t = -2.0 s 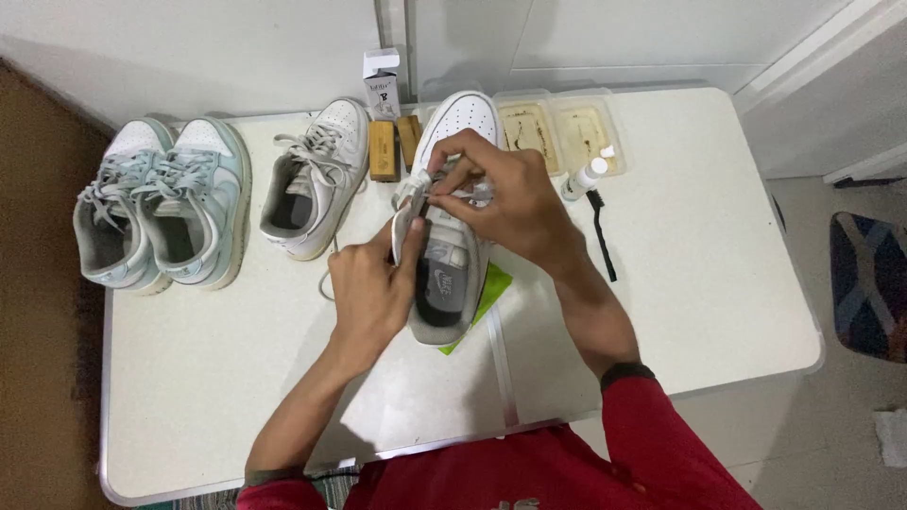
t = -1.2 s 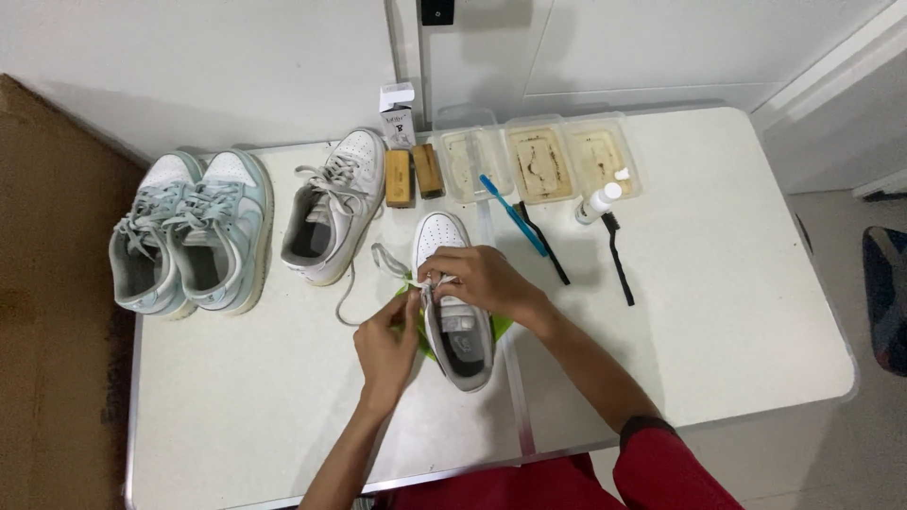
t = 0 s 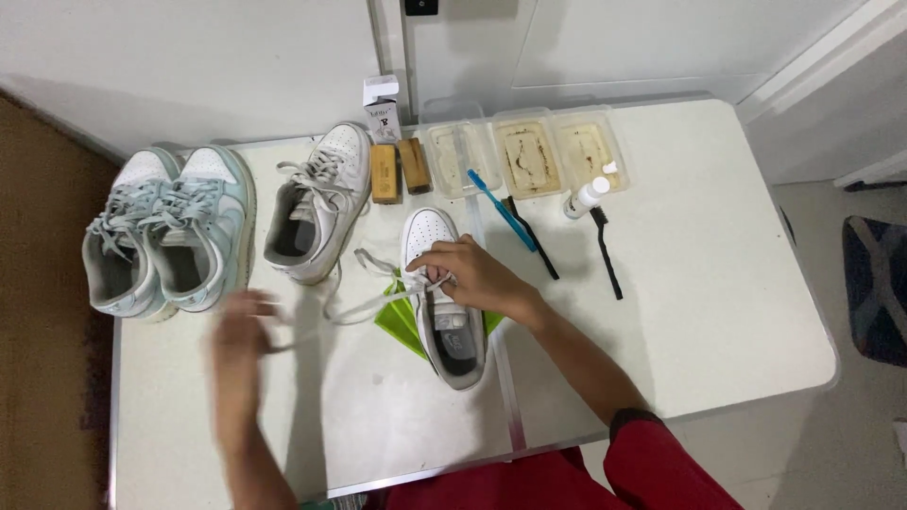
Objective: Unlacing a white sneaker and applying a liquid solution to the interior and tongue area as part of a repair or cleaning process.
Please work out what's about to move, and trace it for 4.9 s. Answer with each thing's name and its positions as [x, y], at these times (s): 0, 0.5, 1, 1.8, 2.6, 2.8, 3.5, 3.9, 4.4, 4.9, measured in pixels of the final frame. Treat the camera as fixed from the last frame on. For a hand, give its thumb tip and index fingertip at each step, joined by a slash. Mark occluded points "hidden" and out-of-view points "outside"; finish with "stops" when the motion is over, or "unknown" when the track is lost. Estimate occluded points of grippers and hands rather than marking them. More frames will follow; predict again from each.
white shoelace: [394, 293] [415, 292] [406, 296] [406, 295] [417, 280] [425, 276] [426, 283] [406, 292] [422, 280] [405, 286]
left hand: [236, 310]/[269, 302] [411, 310]/[421, 315] [377, 303]/[380, 306] [378, 313]/[386, 321] [405, 298]/[399, 306] [372, 285]/[373, 298] [406, 276]/[434, 295] [328, 262]/[348, 300] [422, 288]/[426, 273] [355, 272]/[362, 282]
right hand: [444, 283]/[409, 272] [446, 285]/[410, 274] [445, 290]/[413, 276] [455, 279]/[439, 252] [450, 298]/[419, 264] [490, 257]/[473, 253] [437, 288]/[441, 295] [425, 285]/[428, 300] [423, 289]/[423, 289] [425, 292]/[424, 285]

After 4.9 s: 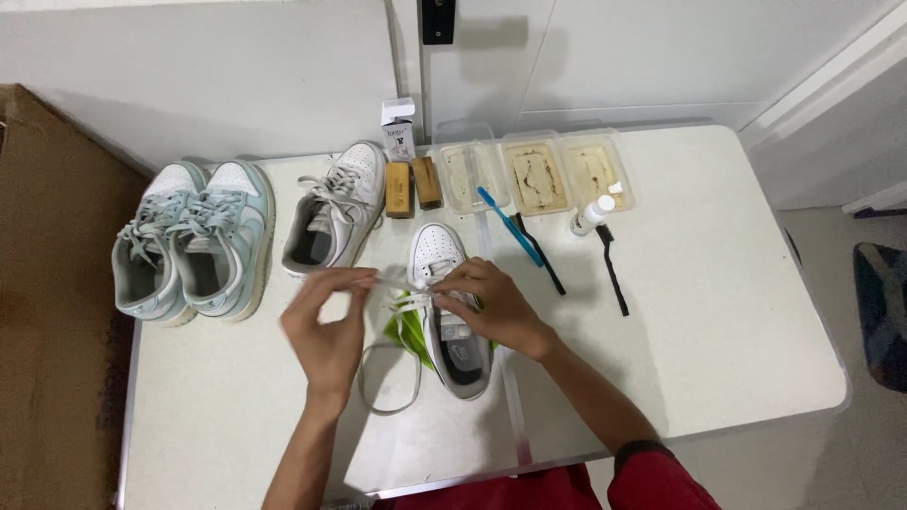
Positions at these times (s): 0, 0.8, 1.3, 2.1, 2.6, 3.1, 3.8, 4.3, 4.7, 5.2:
white sneaker: [449, 310] [454, 271] [461, 271] [449, 273] [451, 273] [441, 291] [447, 312] stops
white shoelace: [417, 290] [451, 242] [442, 244] [439, 244] [446, 243] [443, 258] [455, 288] [467, 284] [444, 281] [448, 288]
left hand: [370, 275]/[377, 283] [452, 246]/[455, 237] [457, 235]/[454, 231] [445, 242]/[441, 242] [444, 244]/[444, 238] [455, 264]/[453, 262] [455, 297]/[462, 289] [436, 298]/[432, 270] [432, 293]/[420, 278] [416, 305]/[406, 306]
right hand: [436, 298]/[435, 291] [482, 248]/[475, 230] [484, 230]/[484, 237] [477, 232]/[472, 231] [478, 237]/[474, 235] [465, 273]/[463, 256] [468, 274]/[467, 278] [603, 195]/[596, 206] [473, 288]/[440, 274] [472, 288]/[470, 282]

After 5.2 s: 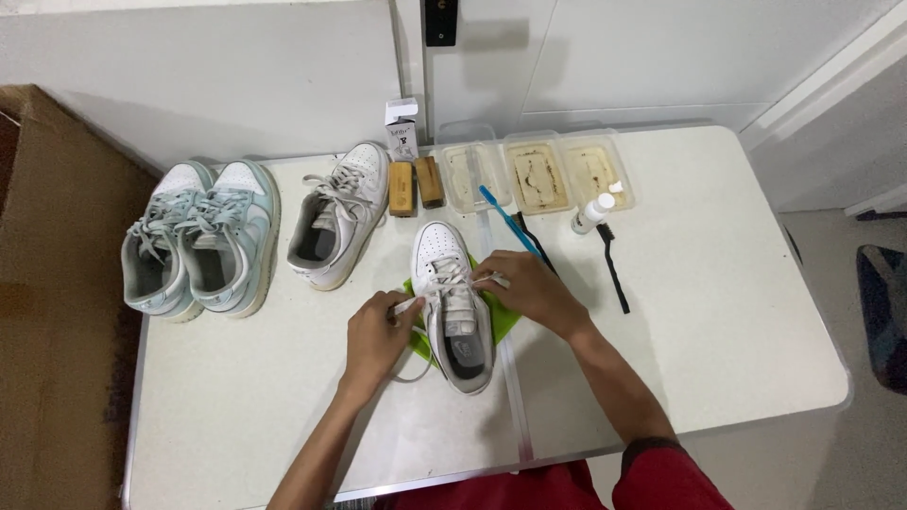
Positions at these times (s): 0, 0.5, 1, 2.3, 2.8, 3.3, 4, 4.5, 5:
left hand: [420, 301]/[410, 303] [416, 317]/[410, 297] [428, 287]/[425, 319] [431, 309]/[424, 297] [446, 309]/[456, 308] [459, 283]/[472, 289] [465, 307]/[465, 293] [437, 336]/[411, 305] [430, 311]/[427, 288]
right hand: [475, 285]/[472, 279] [511, 237]/[515, 240] [484, 272]/[471, 249] [505, 279]/[501, 271] [589, 216]/[582, 209] [472, 291]/[462, 274] [453, 319]/[426, 277] [444, 299]/[439, 294] [443, 290]/[441, 287]

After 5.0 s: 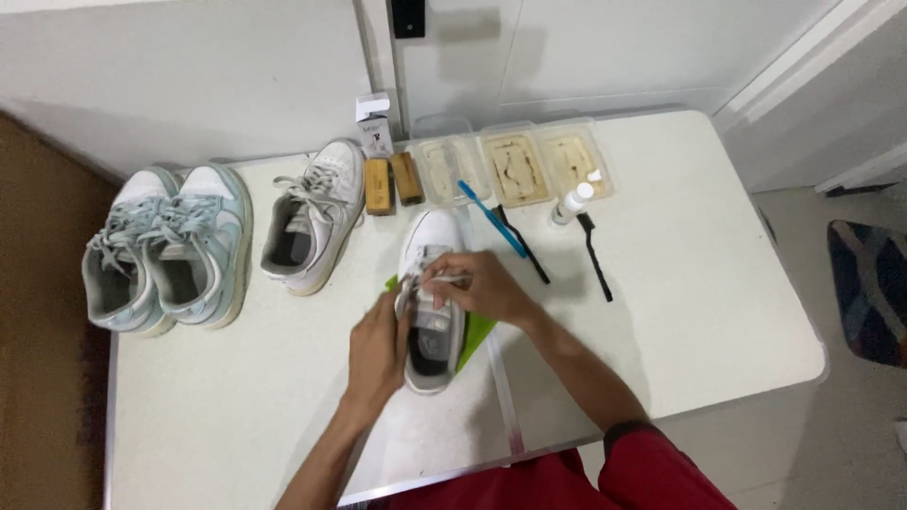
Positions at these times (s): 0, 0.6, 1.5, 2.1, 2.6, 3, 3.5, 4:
white sneaker: [432, 300] [447, 216] [430, 291] stops
white shoelace: [432, 279] [440, 184] [419, 273] [409, 280] stops
left hand: [414, 308]/[410, 285] [400, 209]/[413, 179] [418, 303]/[406, 276] [404, 320]/[400, 291] [399, 307]/[405, 292] stops
right hand: [426, 286]/[424, 284] [428, 191]/[426, 187] [416, 286]/[419, 288] [410, 298]/[408, 300] [412, 297]/[412, 299] [409, 296]/[417, 302] [414, 291]/[411, 296] [416, 291]/[411, 304]

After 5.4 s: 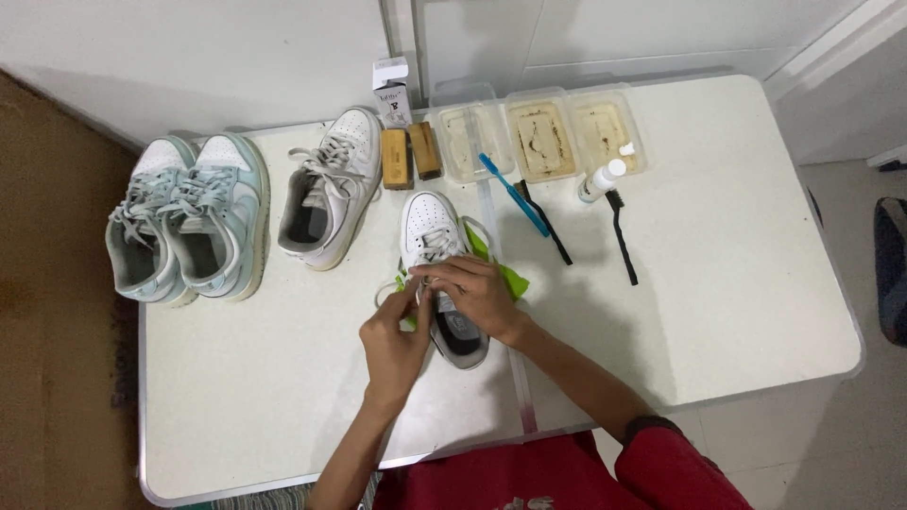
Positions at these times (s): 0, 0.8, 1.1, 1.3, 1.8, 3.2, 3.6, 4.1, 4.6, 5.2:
white sneaker: [444, 279] [443, 283] [443, 282] [443, 283] [428, 265] [446, 279] stops
white shoelace: [429, 269] [427, 273] [427, 272] [429, 273] [436, 225] [425, 267] [429, 267] [425, 269] [423, 276] [428, 270]
left hand: [427, 290]/[420, 282] [423, 297]/[415, 283] [422, 296]/[415, 284] [418, 291]/[415, 283] [386, 242]/[328, 197] [415, 299]/[412, 291] [420, 294]/[418, 279] [421, 296]/[420, 279] [329, 282]/[335, 281] [422, 290]/[420, 295]
right hand: [429, 276]/[413, 267] [426, 282]/[416, 286] [424, 286]/[413, 273] [419, 281]/[413, 270] [434, 229]/[437, 209] [423, 291]/[425, 285] [431, 282]/[417, 275] [423, 291]/[420, 259] [464, 267]/[440, 252] [461, 268]/[447, 236]

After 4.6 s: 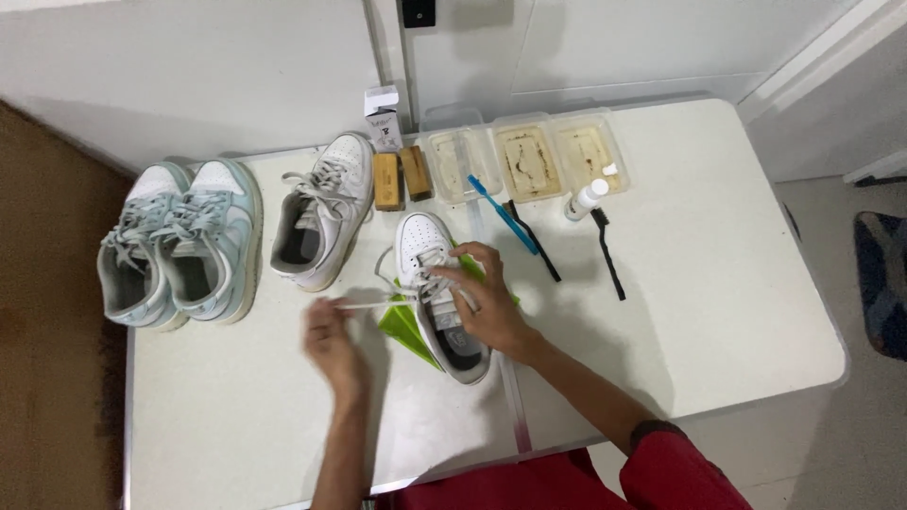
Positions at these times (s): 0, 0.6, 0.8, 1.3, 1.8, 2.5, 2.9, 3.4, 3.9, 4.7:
white shoelace: [414, 295] [418, 288] [419, 288] [419, 289] [413, 312] [414, 308] [411, 307] [413, 292] [394, 299] [409, 312]
left hand: [321, 303]/[327, 302] [413, 308]/[412, 313] [415, 307]/[407, 309] [410, 317]/[415, 323] [376, 445]/[373, 439] [401, 342]/[403, 369] [405, 314]/[410, 340] [390, 289]/[412, 295] [139, 330]/[192, 319] [450, 347]/[429, 362]
right hand: [454, 285]/[430, 270] [451, 286]/[436, 254] [448, 285]/[434, 256] [452, 286]/[433, 256] [452, 289]/[439, 256] [453, 290]/[432, 256] [444, 288]/[425, 271] [443, 288]/[434, 281] [453, 288]/[453, 283] [423, 325]/[430, 323]

